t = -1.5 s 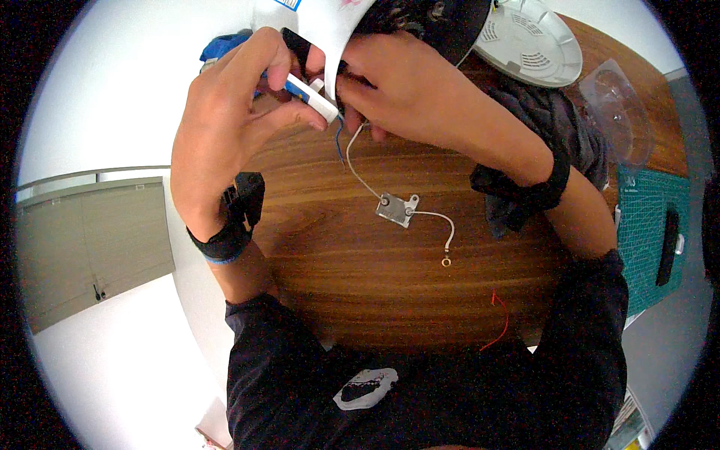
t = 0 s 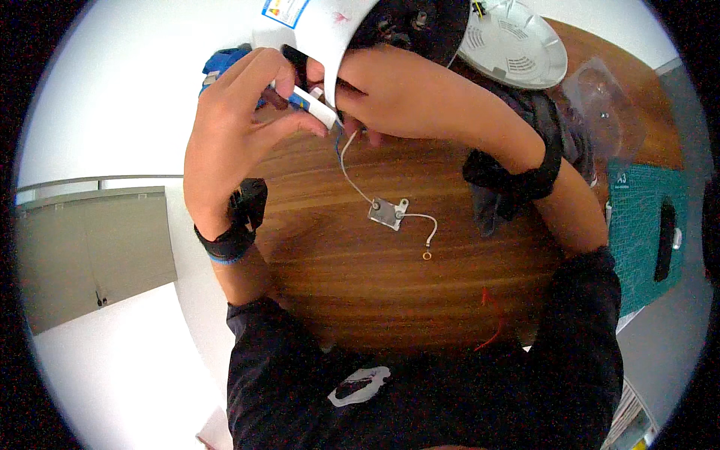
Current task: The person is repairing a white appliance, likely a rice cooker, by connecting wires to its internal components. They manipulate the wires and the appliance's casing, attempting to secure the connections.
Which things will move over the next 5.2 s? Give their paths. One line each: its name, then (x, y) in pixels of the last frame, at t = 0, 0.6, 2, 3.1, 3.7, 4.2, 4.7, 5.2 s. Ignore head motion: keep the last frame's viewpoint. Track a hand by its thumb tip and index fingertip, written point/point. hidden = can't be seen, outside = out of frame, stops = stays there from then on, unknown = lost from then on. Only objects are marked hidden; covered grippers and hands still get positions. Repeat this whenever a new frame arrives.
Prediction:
white rice cooker body: (366, 28) (357, 16) (362, 31) (329, 38) (336, 27) (300, 49) (292, 53) (298, 51)
white and blue control panel: (308, 103) (294, 91) (302, 71) (306, 86) (292, 66) (251, 42) (273, 27) (307, 12)
left hand: (324, 124)/(281, 90) (320, 111)/(279, 94) (329, 96)/(283, 66) (328, 115)/(300, 55) (319, 93)/(287, 48) (262, 74)/(218, 37) (255, 94)/(233, 33) (279, 96)/(240, 38)
right hand: (333, 101)/(338, 114) (336, 124)/(343, 103) (336, 102)/(351, 87) (358, 59)/(347, 36) outside (404, 43)/outside (356, 50)/outside (350, 32)/outside

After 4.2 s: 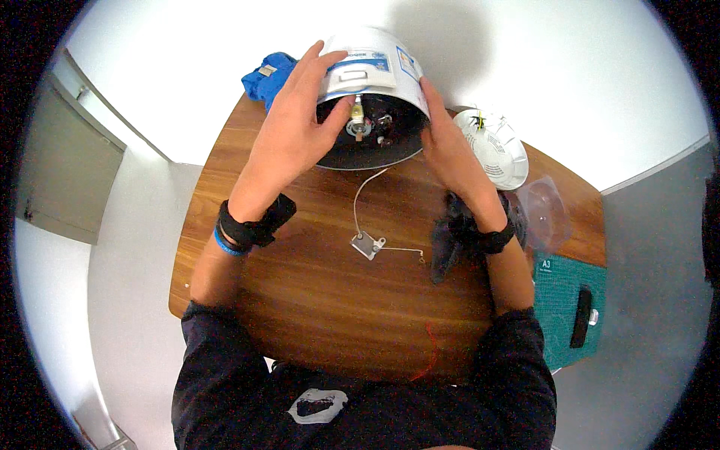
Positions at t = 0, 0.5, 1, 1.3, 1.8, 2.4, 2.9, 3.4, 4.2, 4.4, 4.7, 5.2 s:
white rice cooker body: (371, 96) (369, 96) (374, 97) (371, 98) (384, 96) (391, 79) (392, 82) (393, 87) (392, 85) (394, 88) stops
white and blue control panel: (358, 71) (373, 71) (399, 77) (390, 76) (401, 83) (402, 112) (407, 117) (401, 124) (400, 121) (402, 125) (400, 130) (392, 131)
left hand: (347, 96)/(343, 50) (323, 106)/(352, 56) (333, 118)/(343, 60) (316, 118)/(335, 56) (318, 121)/(363, 64) (314, 121)/(369, 78) (353, 144)/(379, 81) (372, 148)/(380, 77) (379, 146)/(375, 78) (384, 147)/(376, 84) (375, 148)/(380, 90) (379, 141)/(371, 90)
right hand: (428, 127)/(426, 80) (405, 118)/(419, 68) (416, 105)/(412, 65) (413, 112)/(405, 61) (442, 116)/(422, 61) (406, 145)/(420, 88) (413, 145)/(419, 84) (418, 152)/(401, 100) (415, 148)/(411, 126) (420, 152)/(402, 109) (419, 157)/(397, 107) (414, 157)/(389, 108)

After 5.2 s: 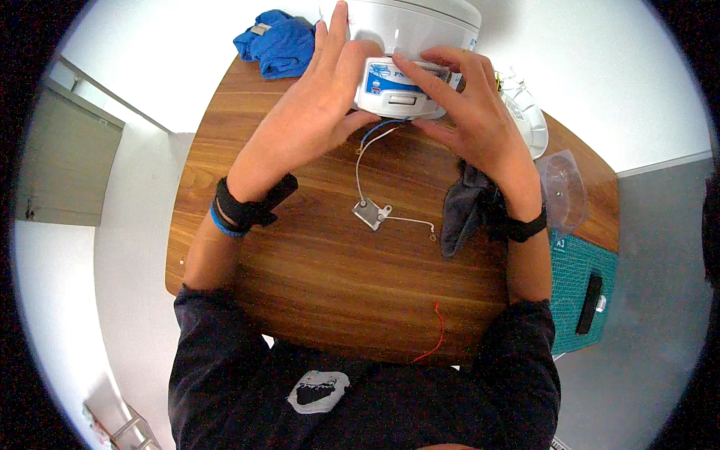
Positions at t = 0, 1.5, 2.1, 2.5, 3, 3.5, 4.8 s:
white rice cooker body: (407, 40) (405, 42) (401, 42) (398, 43) (392, 44) stops
white and blue control panel: (401, 88) (403, 82) (395, 81) (392, 80) (389, 87) (393, 93) (379, 98)
left hand: (386, 99)/(376, 42) (378, 100)/(371, 34) (369, 99)/(361, 33) (360, 100)/(359, 38) (364, 116)/(362, 53) (350, 109)/(369, 58) (335, 79)/(381, 43)
right hand: (426, 118)/(398, 62) (423, 115)/(396, 67) (417, 114)/(404, 64) (417, 112)/(403, 65) (418, 117)/(404, 68) (424, 121)/(413, 74) (408, 120)/(396, 81)

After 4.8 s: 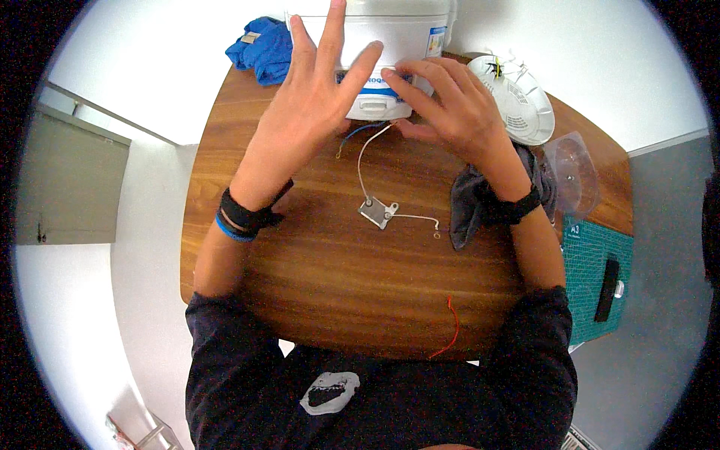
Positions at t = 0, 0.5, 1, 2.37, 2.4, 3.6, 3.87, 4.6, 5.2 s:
white rice cooker body: (380, 43) (382, 33) (378, 25) (365, 25) (364, 25) (355, 28) stops
white and blue control panel: (375, 94) (372, 76) (368, 69) (346, 67) (348, 67) (331, 64) stops
left hand: (328, 79)/(370, 38) (331, 81)/(358, 10) (335, 95)/(362, 10) (333, 104)/(366, 27) (329, 102)/(366, 27) (364, 82)/(323, 23) (369, 69)/(305, 27) (370, 64)/(310, 29) (358, 90)/outside
right hand: (408, 114)/(390, 76) (407, 103)/(396, 59) (406, 107)/(405, 61) (413, 75)/outside (414, 72)/outside (385, 105)/(365, 1) stops

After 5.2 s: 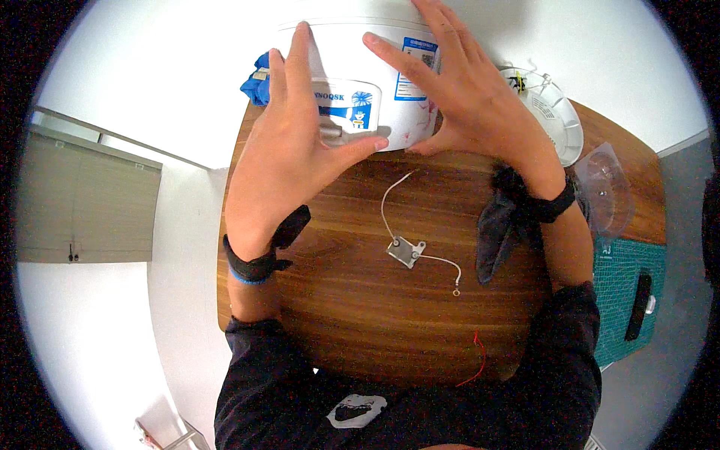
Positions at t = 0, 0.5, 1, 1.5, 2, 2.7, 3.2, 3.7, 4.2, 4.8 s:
white and blue control panel: (338, 111) (339, 107) (345, 112) (334, 109) (339, 109) (345, 109) (347, 109) (353, 107) stops
left hand: (372, 134)/(301, 27) (381, 105)/(303, 25) (366, 156)/(306, 24) (363, 134)/(315, 16) (320, 148)/(301, 33) (336, 153)/(293, 37) (339, 150)/(320, 32) (346, 144)/(334, 31) (300, 159)/(337, 52) (328, 148)/(337, 46)

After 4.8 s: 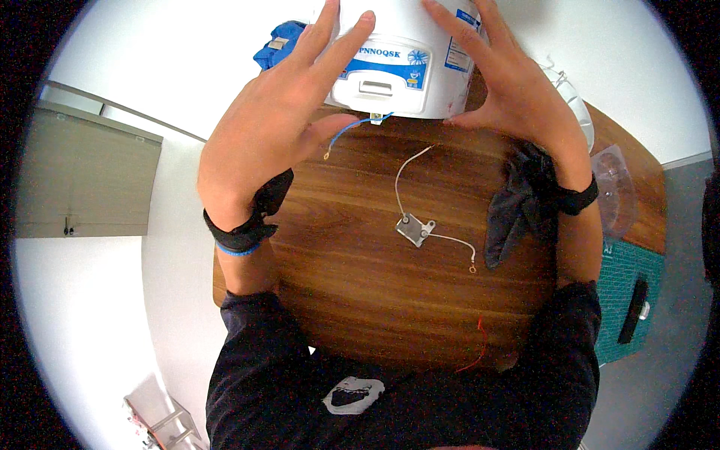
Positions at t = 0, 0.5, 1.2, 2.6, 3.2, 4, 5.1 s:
white rice cooker body: (396, 51) (399, 40) (402, 41) (401, 51) (402, 40) (413, 69) (445, 67)
white and blue control panel: (379, 74) (385, 73) (391, 72) (400, 77) (399, 58) (404, 29) (361, 8)
left hand: (349, 115)/(369, 14) (354, 107)/(380, 60) (388, 107)/(432, 66) (389, 110)/(424, 86) (378, 80)/(430, 46) (383, 67)/(411, 22) (360, 31)/(363, 10)

